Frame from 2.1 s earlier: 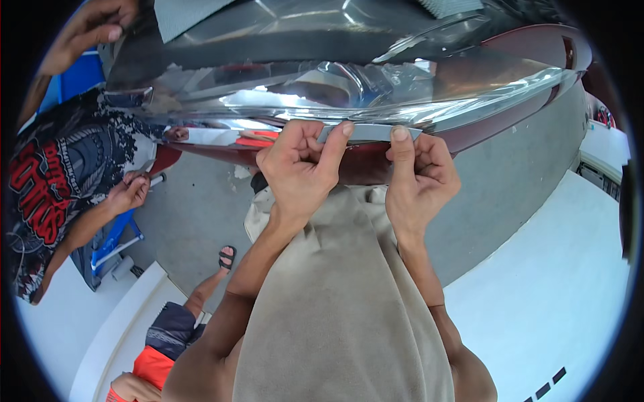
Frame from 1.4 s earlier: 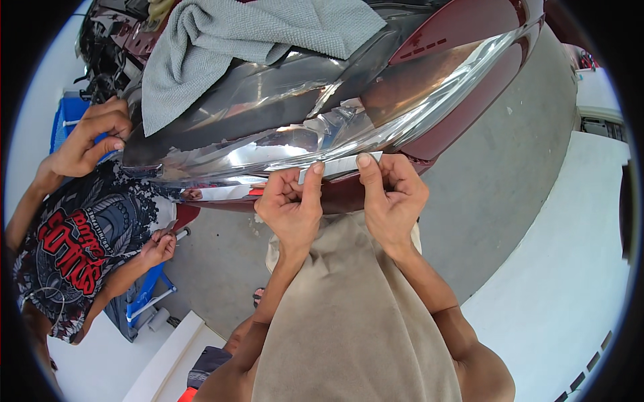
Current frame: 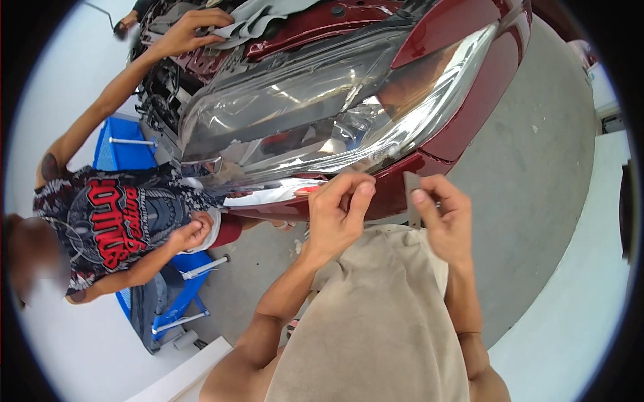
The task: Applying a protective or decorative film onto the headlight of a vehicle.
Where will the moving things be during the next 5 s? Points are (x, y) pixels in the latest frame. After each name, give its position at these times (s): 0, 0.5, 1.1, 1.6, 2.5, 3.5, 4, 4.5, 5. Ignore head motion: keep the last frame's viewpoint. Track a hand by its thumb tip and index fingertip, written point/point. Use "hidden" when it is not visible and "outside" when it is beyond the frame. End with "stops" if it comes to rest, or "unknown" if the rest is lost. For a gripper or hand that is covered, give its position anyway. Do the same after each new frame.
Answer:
thin metal scraper blade: (412, 196) (409, 177) (409, 164) (409, 158) (398, 148) (394, 145) (389, 142) (436, 134) (497, 211)
left hand: (369, 187)/(369, 184) (346, 179)/(344, 186) (389, 186)/(398, 163) (380, 175)/(398, 155) (380, 173)/(389, 144) (372, 167)/(386, 144) (364, 164)/(380, 141) (357, 173)/(365, 144) (460, 156)/(454, 96)
right hand: (413, 194)/(413, 190) (403, 183)/(407, 184) (405, 171)/(408, 172) (404, 166)/(406, 164) (395, 159)/(396, 160) (396, 152)/(397, 156) (390, 151)/(391, 155) (430, 137)/(428, 153) (519, 194)/(506, 207)

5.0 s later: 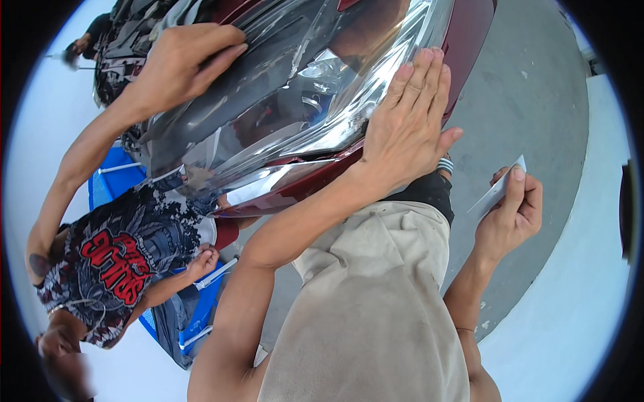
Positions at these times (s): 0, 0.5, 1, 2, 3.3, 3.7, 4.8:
thin metal scraper blade: (497, 188) (388, 227) (407, 201) (359, 106) (350, 97) (346, 99) (353, 94)
left hand: (452, 132)/(438, 69) (358, 214)/(351, 207) (390, 203)/(379, 199) (343, 115)/(328, 129) (340, 100)/(317, 130) (334, 104)/(312, 134) (330, 108)/(315, 134)
right hand: (519, 169)/(506, 183) (390, 217)/(403, 211) (430, 200)/(433, 194) (374, 95)/(382, 80) (365, 78)/(372, 66) (362, 81)/(369, 70) (365, 80)/(373, 74)

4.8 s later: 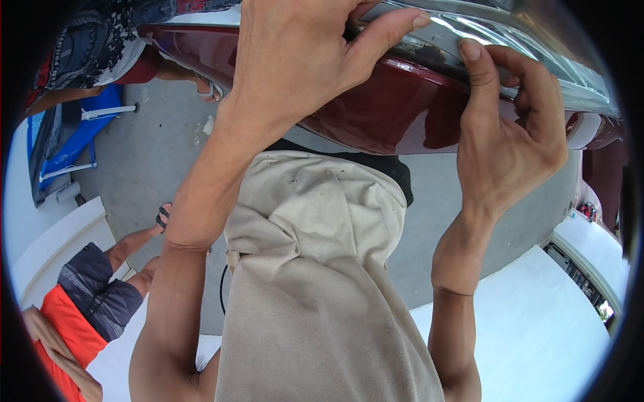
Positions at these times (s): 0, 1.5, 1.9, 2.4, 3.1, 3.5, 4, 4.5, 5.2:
thin metal scraper blade: (443, 37) (437, 89) (544, 124) (455, 59) (410, 26) outside stops
left hand: (399, 18)/(356, 18) (269, 27)/(318, 40) (371, 122)/(360, 73) (388, 48)/(363, 34) outside/(335, 1) outside/(303, 1) outside/(287, 5) outside/(280, 9) outside/(279, 11)
right hand: (467, 46)/(479, 52) (493, 124)/(493, 135) (548, 165)/(530, 171) (511, 62)/(522, 73) (456, 32)/(468, 33) outside outside outside outside

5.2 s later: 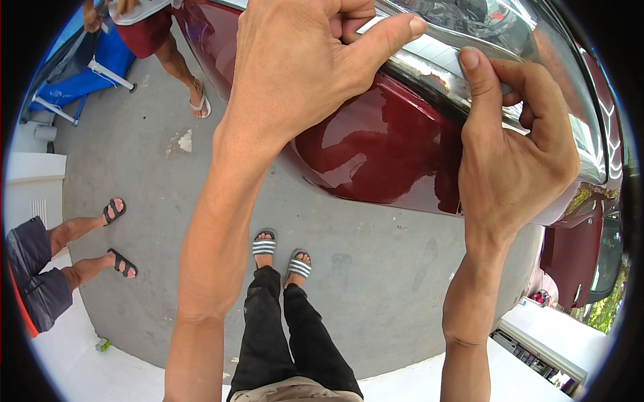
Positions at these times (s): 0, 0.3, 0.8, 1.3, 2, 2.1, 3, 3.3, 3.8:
left hand: (399, 22)/(334, 38) (399, 23)/(334, 39) (399, 23)/(334, 43) (399, 28)/(339, 45) (400, 26)/(341, 50) (401, 26)/(342, 50) (399, 27)/(340, 47) (399, 34)/(346, 53) (394, 28)/(345, 50)

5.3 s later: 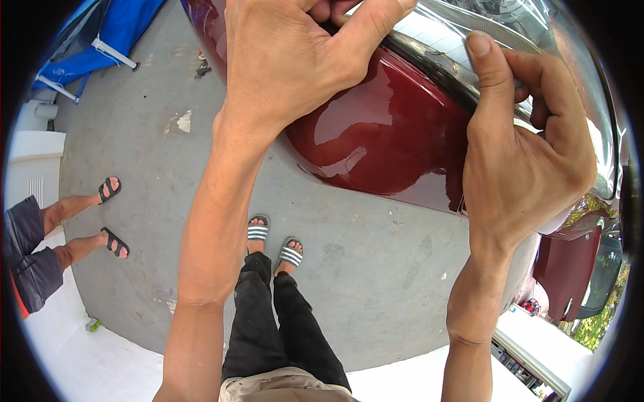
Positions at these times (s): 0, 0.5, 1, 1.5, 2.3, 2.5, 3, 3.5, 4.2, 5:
thin metal scraper blade: (438, 32) (440, 31) (436, 31) (440, 35) (440, 37) (449, 48) (542, 28) (473, 56) (455, 44) (463, 44)
left hand: outside/(334, 20) outside/(337, 21) outside/(334, 20) (397, 1)/(341, 22) (393, 11)/(352, 27) (401, 18)/(360, 28) (474, 217)/(470, 120) (443, 31)/(382, 45) (417, 16)/(360, 45) outside/(375, 31)
right hand: (471, 46)/(488, 63) (471, 44)/(487, 60) (473, 44)/(490, 61) (469, 46)/(488, 63) (478, 50)/(494, 71) (485, 55)/(501, 76) (600, 94)/(587, 94) (505, 56)/(518, 63) (490, 50)/(508, 60) (495, 51)/(517, 66)

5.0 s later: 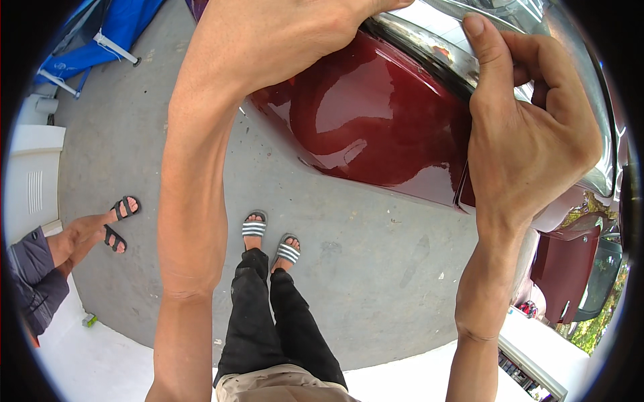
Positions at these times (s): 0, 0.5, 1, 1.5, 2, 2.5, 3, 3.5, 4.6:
thin metal scraper blade: (437, 20) (429, 16) (427, 19) (428, 19) (428, 28) (426, 26) (435, 38) (428, 26) (435, 34)
left hand: outside/(362, 14) outside/(358, 16) outside/(357, 21) outside/(358, 21) (391, 3)/(358, 28) (394, 4)/(355, 28) (390, 14)/(352, 40) (387, 1)/(355, 28) (391, 11)/(351, 35)
right hand: (465, 24)/(487, 36) (460, 19)/(484, 37) (455, 24)/(478, 40) (459, 27)/(478, 41) (462, 31)/(480, 47) (463, 31)/(482, 47) (470, 41)/(488, 61) (467, 30)/(484, 48) (470, 40)/(488, 57)

